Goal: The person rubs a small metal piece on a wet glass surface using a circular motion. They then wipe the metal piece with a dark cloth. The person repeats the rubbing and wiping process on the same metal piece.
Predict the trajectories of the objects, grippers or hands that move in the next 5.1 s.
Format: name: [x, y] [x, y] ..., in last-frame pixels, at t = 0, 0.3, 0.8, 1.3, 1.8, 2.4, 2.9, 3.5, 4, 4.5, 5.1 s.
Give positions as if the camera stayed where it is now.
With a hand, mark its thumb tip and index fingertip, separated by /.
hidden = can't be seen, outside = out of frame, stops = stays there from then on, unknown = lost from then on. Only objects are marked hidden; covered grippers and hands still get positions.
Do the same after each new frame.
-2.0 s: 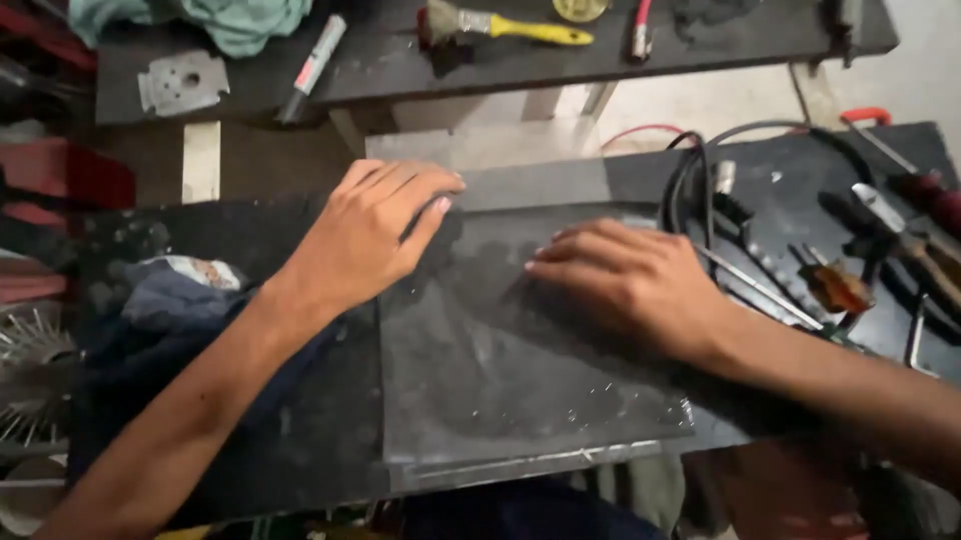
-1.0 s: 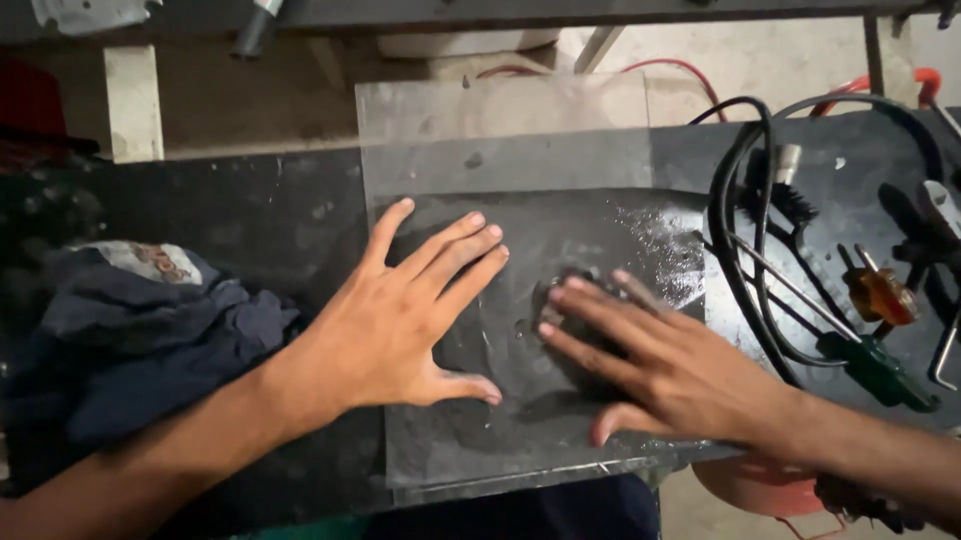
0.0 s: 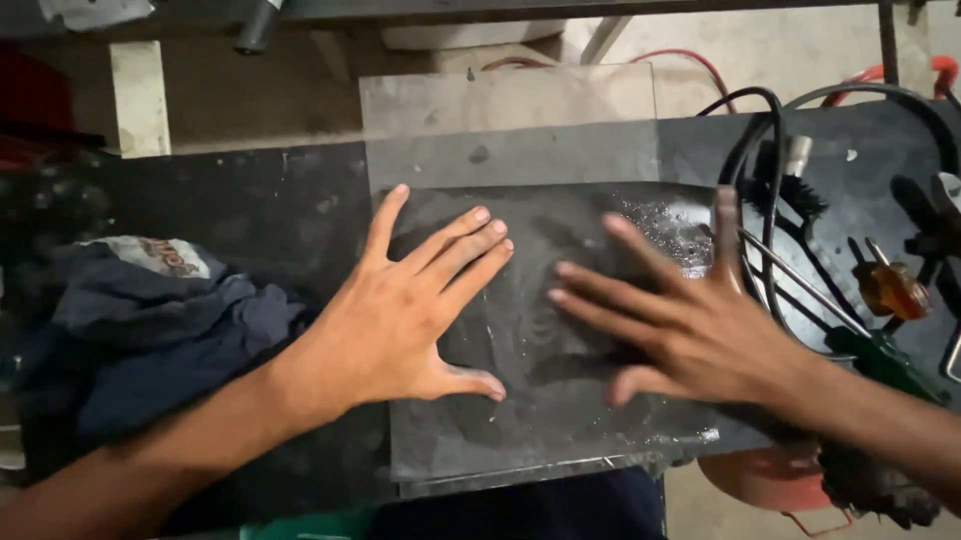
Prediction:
small flat metal piece: hidden hidden [551, 303] [545, 298] [569, 293] [516, 317] [542, 277] [529, 338] [524, 346] [524, 340] [571, 292]
right hand: [606, 409]/[556, 292] [581, 435]/[518, 324] [594, 413]/[541, 321] [590, 413]/[538, 315] [617, 412]/[565, 312] [577, 416]/[528, 319] [582, 378]/[539, 292] [576, 453]/[525, 356] [570, 460]/[517, 362] [574, 452]/[519, 361] [606, 397]/[568, 312]

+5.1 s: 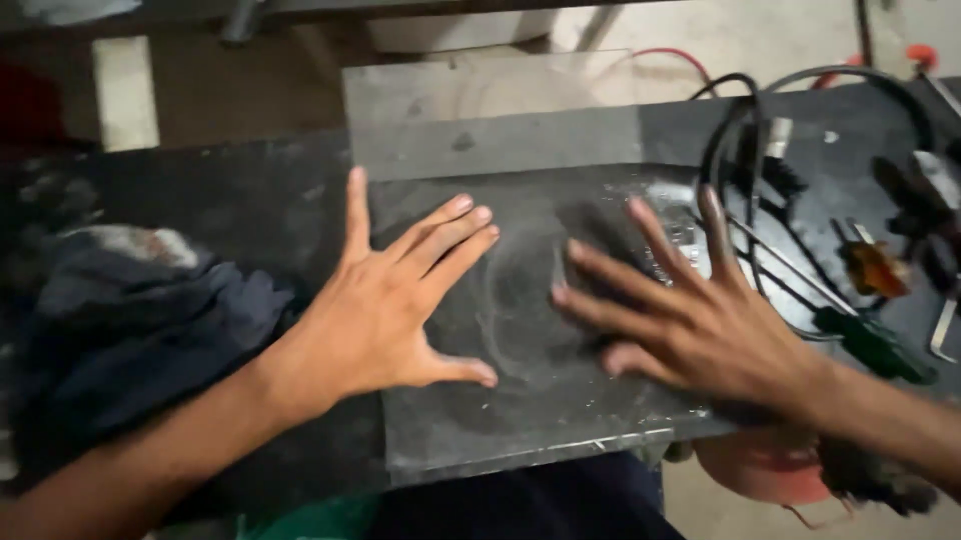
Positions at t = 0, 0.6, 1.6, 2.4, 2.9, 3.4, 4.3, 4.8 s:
small flat metal piece: [560, 273] hidden hidden hidden hidden [553, 331] [539, 321] [543, 323]
left hand: [499, 382]/[494, 226] [499, 378]/[495, 222] [500, 378]/[493, 220] [506, 390]/[498, 230] [499, 385]/[490, 225] [529, 340]/[516, 258] [545, 360]/[530, 313] [540, 358]/[547, 303]
right hand: [599, 378]/[558, 293] [544, 425]/[494, 342] [595, 404]/[548, 347] [584, 353]/[538, 291] [562, 332]/[520, 286] [603, 299]/[588, 225] [601, 301]/[577, 241] [599, 302]/[578, 242]

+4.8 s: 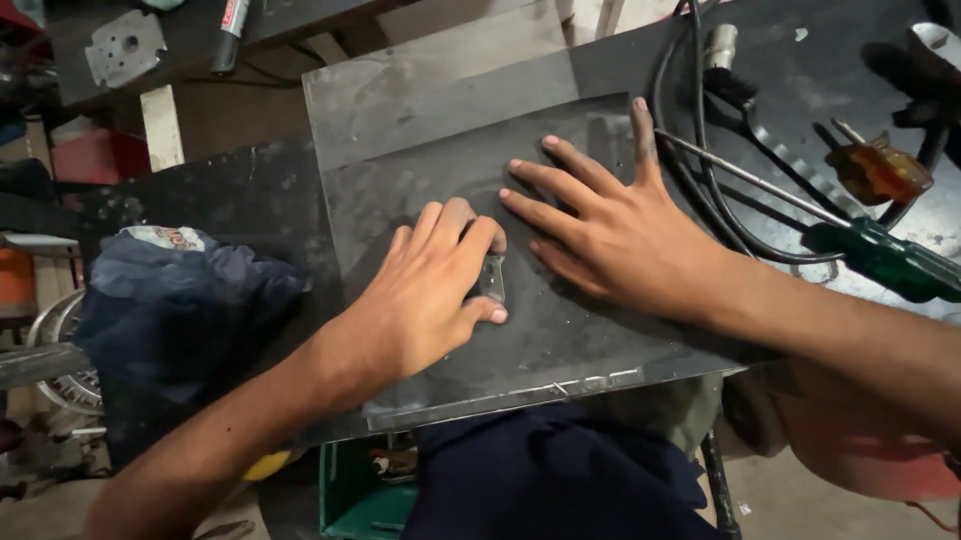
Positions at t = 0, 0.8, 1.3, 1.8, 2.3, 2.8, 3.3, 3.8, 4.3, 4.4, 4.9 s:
small flat metal piece: [493, 279] [485, 246] [480, 132] [463, 115] [498, 136] [451, 175] [155, 317] [234, 269] [404, 193] [442, 237] [541, 340]
left hand: [497, 314]/[494, 259] [493, 276]/[461, 161] [473, 143]/[465, 82] [471, 118]/[462, 118] [467, 115]/[469, 115] [154, 335]/[50, 251] [185, 375]/[39, 332] [175, 381]/[47, 343] [184, 361]/[132, 351] [269, 331]/[250, 334] [499, 359]/[492, 365]
right hand: [533, 249]/[503, 193] [533, 250]/[503, 192] [535, 242]/[542, 149] [532, 244]/[533, 155] [525, 167]/[522, 174] [492, 207]/[488, 222] [187, 312]/[206, 308] [244, 262]/[270, 250] [439, 204]/[455, 202] [497, 243]/[481, 212] [598, 300]/[598, 292]

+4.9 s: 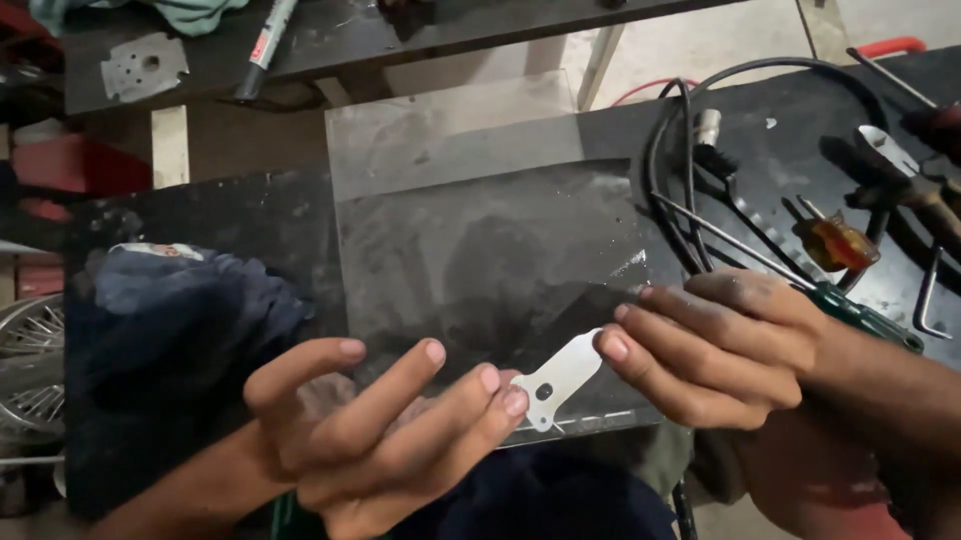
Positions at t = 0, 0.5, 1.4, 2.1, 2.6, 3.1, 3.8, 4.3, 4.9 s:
small flat metal piece: [559, 378] [559, 374] [545, 329] [539, 321] [541, 320] [529, 315] [483, 272] stops
left hand: [523, 394]/[520, 399] [547, 407]/[513, 422] [527, 342]/[516, 362] [521, 339]/[515, 358] [521, 352]/[517, 350] [507, 328]/[494, 331] [426, 303]/[408, 231] [428, 294]/[417, 259] [447, 342]/[413, 211]
right hand: [609, 342]/[610, 335] [606, 332]/[620, 294] [587, 310]/[576, 301] [594, 232]/[575, 269] [573, 274]/[577, 293] [566, 277]/[566, 293] [541, 337]/[509, 287] [525, 289]/[513, 243] [477, 290]/[462, 157]

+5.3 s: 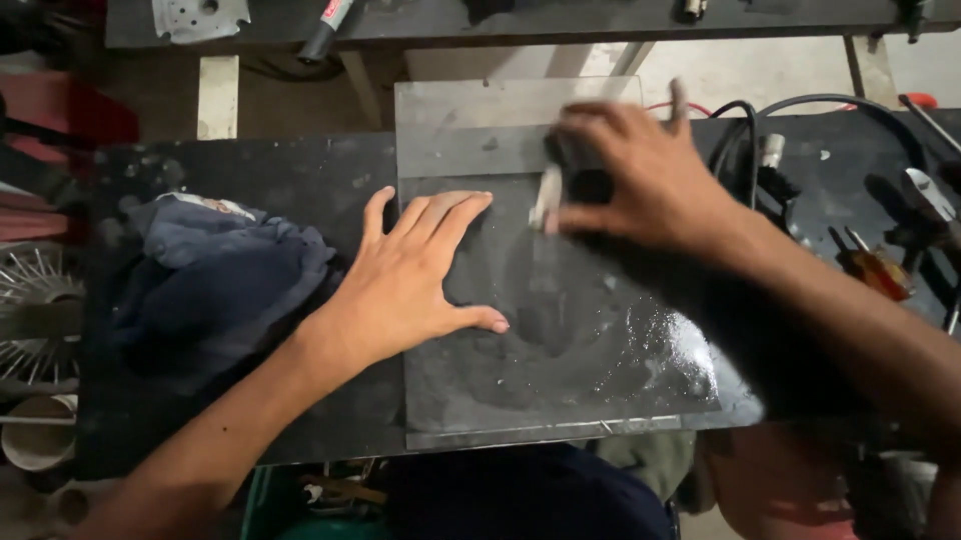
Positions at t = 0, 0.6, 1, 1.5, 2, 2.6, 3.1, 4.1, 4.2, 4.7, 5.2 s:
small flat metal piece: [547, 199] [537, 165] [532, 160] [529, 154] [533, 170] [532, 163] [194, 270] hidden hidden hidden hidden
dark blue cloth: [225, 278] [225, 278] [225, 278] [252, 265] [260, 276] [263, 273] [200, 306] [215, 292] [209, 292] [222, 291] [223, 286]
left hand: [506, 329]/[485, 198] [473, 364]/[452, 248] [101, 408]/[54, 394] [251, 295]/[227, 272] [229, 278]/[192, 261] [251, 272]/[235, 274] [74, 261]/[115, 273] [23, 266]/[17, 235] [6, 268]/[6, 239] [56, 234]/[91, 226] [46, 248]/[91, 240]
right hand: [549, 224]/[561, 115] [545, 202]/[560, 157] [527, 201]/[567, 125] [511, 190]/[556, 154] [547, 145]/[550, 89] [555, 185]/[541, 162] [210, 283]/[239, 279] [146, 299]/[109, 242] [159, 282]/[162, 264] [145, 256]/[150, 271] [191, 210]/[188, 198]

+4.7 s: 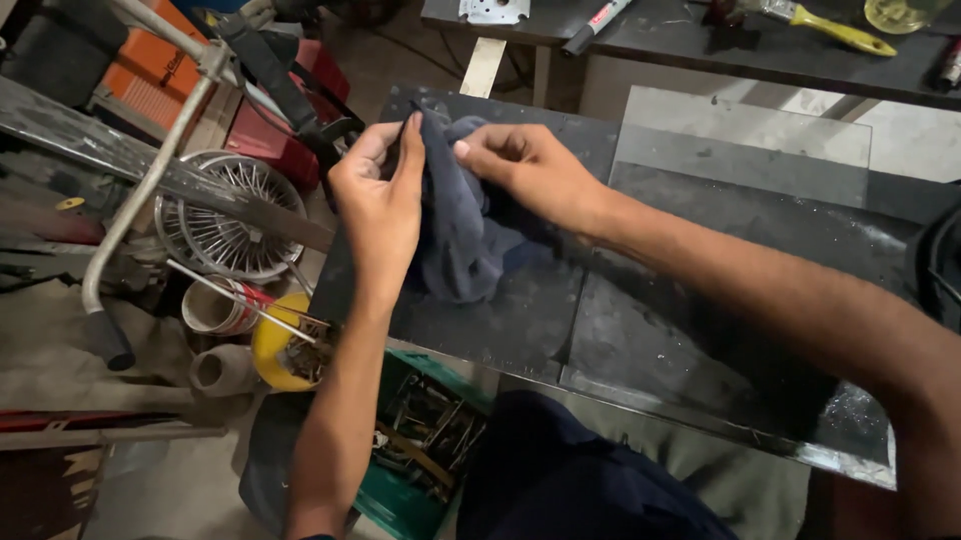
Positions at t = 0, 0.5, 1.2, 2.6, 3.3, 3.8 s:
small flat metal piece: hidden hidden hidden hidden [706, 225] [740, 282]
dark blue cloth: [463, 207] [463, 204] [485, 214] [490, 217] [479, 191] [479, 191]
left hand: [412, 122]/[427, 125] [404, 129]/[422, 135] [458, 154]/[455, 139] [515, 188]/[505, 173] [477, 215]/[473, 126] [716, 279]/[728, 194]
right hand: [455, 154]/[448, 168] [487, 134]/[484, 126] [495, 143]/[471, 119] [529, 191]/[524, 182] [759, 233]/[754, 224] [813, 356]/[792, 293]

